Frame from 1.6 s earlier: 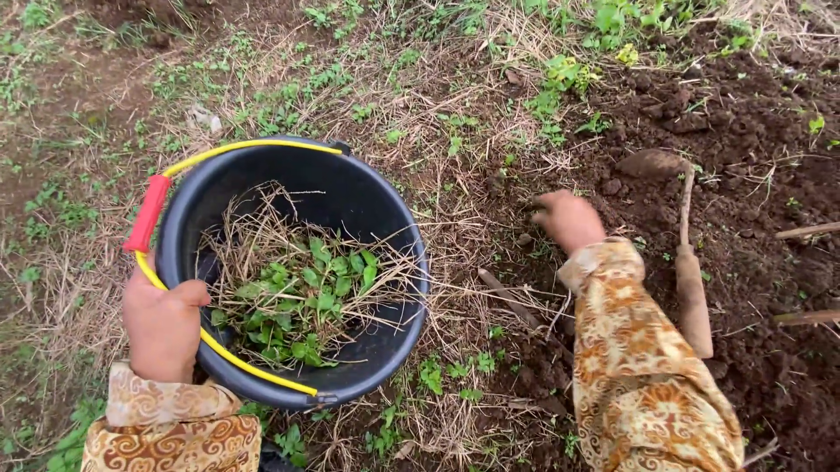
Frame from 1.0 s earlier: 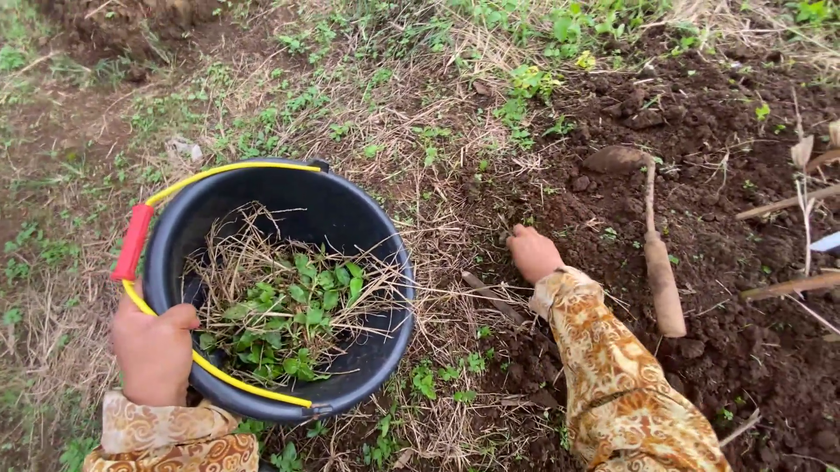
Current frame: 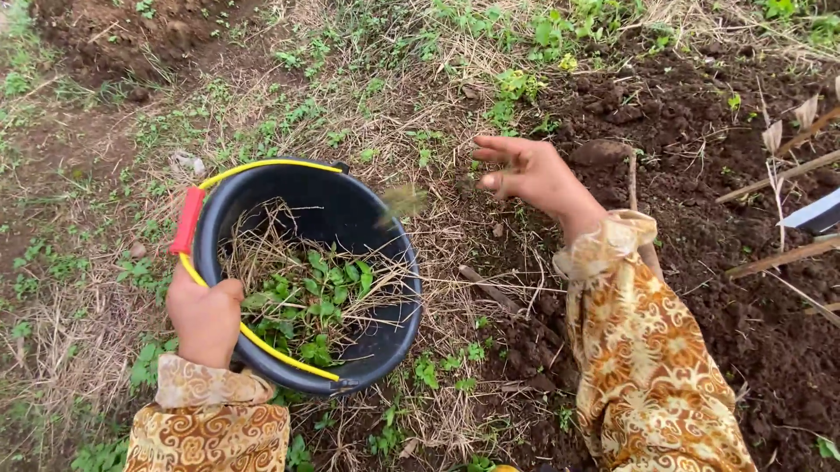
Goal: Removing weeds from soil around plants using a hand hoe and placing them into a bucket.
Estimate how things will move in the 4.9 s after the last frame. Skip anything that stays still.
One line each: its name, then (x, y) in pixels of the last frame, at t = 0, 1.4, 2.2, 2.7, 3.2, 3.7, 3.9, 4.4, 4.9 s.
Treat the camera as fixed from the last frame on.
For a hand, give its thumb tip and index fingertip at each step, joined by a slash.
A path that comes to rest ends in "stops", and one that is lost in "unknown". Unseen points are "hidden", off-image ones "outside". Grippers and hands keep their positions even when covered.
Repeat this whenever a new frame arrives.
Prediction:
black bucket with yellow handle: (306, 277) (311, 273) (310, 277) (316, 280) (313, 261) (325, 272) (325, 276) (330, 272) (320, 269)
hand hoe with wooden handle: (634, 206) (634, 220) (720, 313) (684, 297) (723, 305) (775, 287) (747, 265) (767, 281) (725, 333)
left hand: (240, 292)/(221, 271) (238, 280)/(224, 259) (237, 285)/(225, 270) (247, 283)/(233, 262) (247, 269)/(235, 267) (261, 278)/(243, 269) (260, 281)/(245, 269) (268, 277)/(253, 261) (248, 281)/(235, 263)
right hand: (487, 188)/(481, 147) (618, 249)/(645, 232) (703, 374)/(738, 347) (667, 341)/(699, 313) (705, 353)/(744, 322) (751, 335)/(794, 292) (734, 308)/(765, 272) (740, 339)/(781, 294) (691, 384)/(739, 355)

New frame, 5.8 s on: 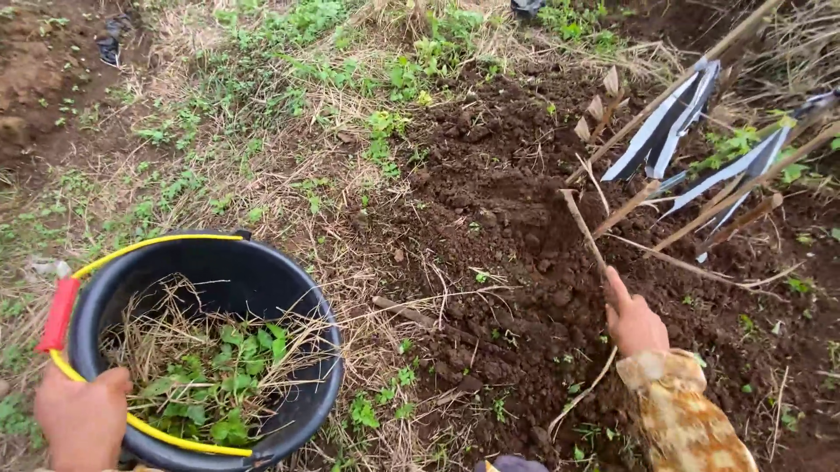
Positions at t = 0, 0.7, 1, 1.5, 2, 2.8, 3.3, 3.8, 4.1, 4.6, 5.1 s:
black bucket with yellow handle: (205, 351) (215, 349) (179, 360) (183, 352) (181, 358) (166, 358) (167, 349) (171, 355) (160, 347) (166, 351) (174, 352)
hand hoe with wooden handle: (600, 260) (542, 159) (567, 201) (521, 205) (520, 346) (500, 378) (491, 349) (490, 252) (467, 285) (470, 274) (481, 210)
left hand: (114, 380)/(98, 370) (120, 374)/(105, 354) (75, 385)/(59, 352) (84, 384)/(68, 363) (84, 386)/(71, 369) (66, 391)/(51, 364) (55, 389)/(38, 352) (65, 397)/(44, 366) (48, 394)/(32, 365) (58, 394)/(45, 369) (61, 395)/(50, 379)
right hand: (606, 301)/(605, 263) (543, 185)/(542, 168) (572, 228)/(572, 217) (527, 231)/(530, 209) (524, 385)/(535, 353) (512, 424)/(519, 391) (492, 386)/(504, 358) (483, 285)/(491, 261) (473, 328)/(487, 293) (484, 321)/(493, 287) (473, 262)/(486, 231)

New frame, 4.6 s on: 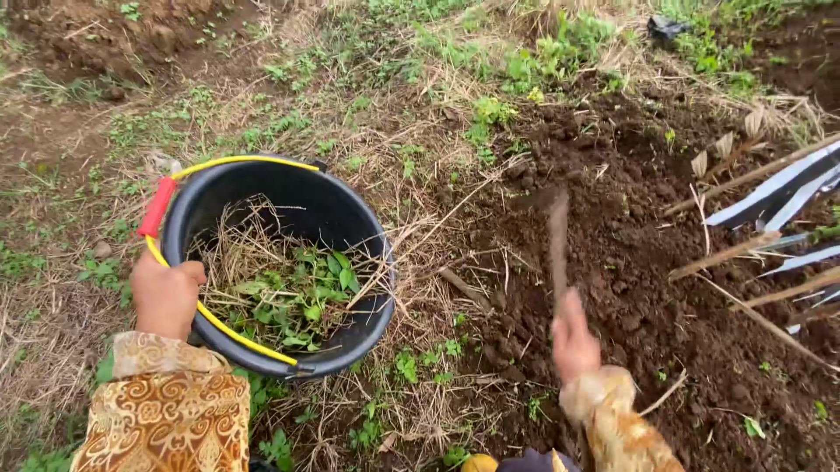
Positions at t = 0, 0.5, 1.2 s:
hand hoe with wooden handle: (559, 275) (595, 213) (571, 141)
left hand: (192, 275)/(186, 251) (191, 277)/(186, 261) (180, 293)/(172, 260)
right hand: (563, 326)/(581, 295) (572, 264)/(592, 236) (542, 185)/(577, 155)

